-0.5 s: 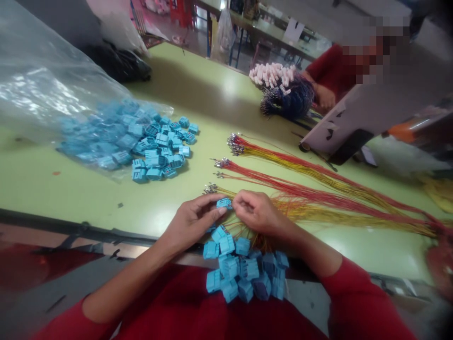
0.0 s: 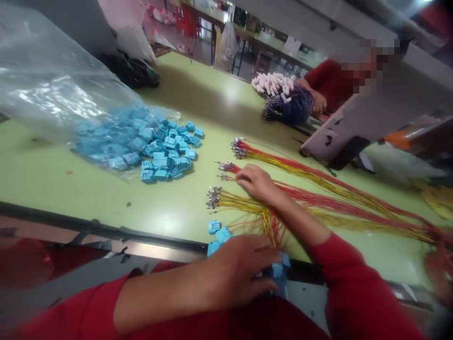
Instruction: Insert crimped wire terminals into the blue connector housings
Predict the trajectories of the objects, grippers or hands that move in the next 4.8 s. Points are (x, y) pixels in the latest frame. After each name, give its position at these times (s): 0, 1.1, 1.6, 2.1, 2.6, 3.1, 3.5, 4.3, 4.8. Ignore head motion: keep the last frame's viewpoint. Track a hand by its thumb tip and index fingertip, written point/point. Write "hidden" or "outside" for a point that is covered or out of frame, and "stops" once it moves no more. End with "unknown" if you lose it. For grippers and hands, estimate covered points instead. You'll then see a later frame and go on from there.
blue connector housing: hidden (183, 165) (218, 188) (219, 192) (218, 194) (225, 199) (220, 195) (225, 198) (228, 200)
yellow wire with crimped terminal: hidden hidden (231, 193) (233, 196) (233, 197) (235, 200) (233, 197) (236, 199) (238, 199)
left hand: (276, 284)/(282, 266) (188, 167)/(190, 161) (218, 185)/(220, 180) (221, 192)/(220, 187) (224, 201)/(221, 190) (229, 205)/(226, 195) (228, 201)/(222, 193) (228, 204)/(225, 194) (231, 206)/(229, 196)
right hand: (240, 179)/(239, 182) (228, 191)/(231, 193) (235, 191)/(236, 194) (238, 197)/(237, 200) (239, 200)/(239, 202) (234, 200)/(237, 202) (237, 199)/(239, 192) (242, 201)/(239, 205) (241, 205)/(236, 206)

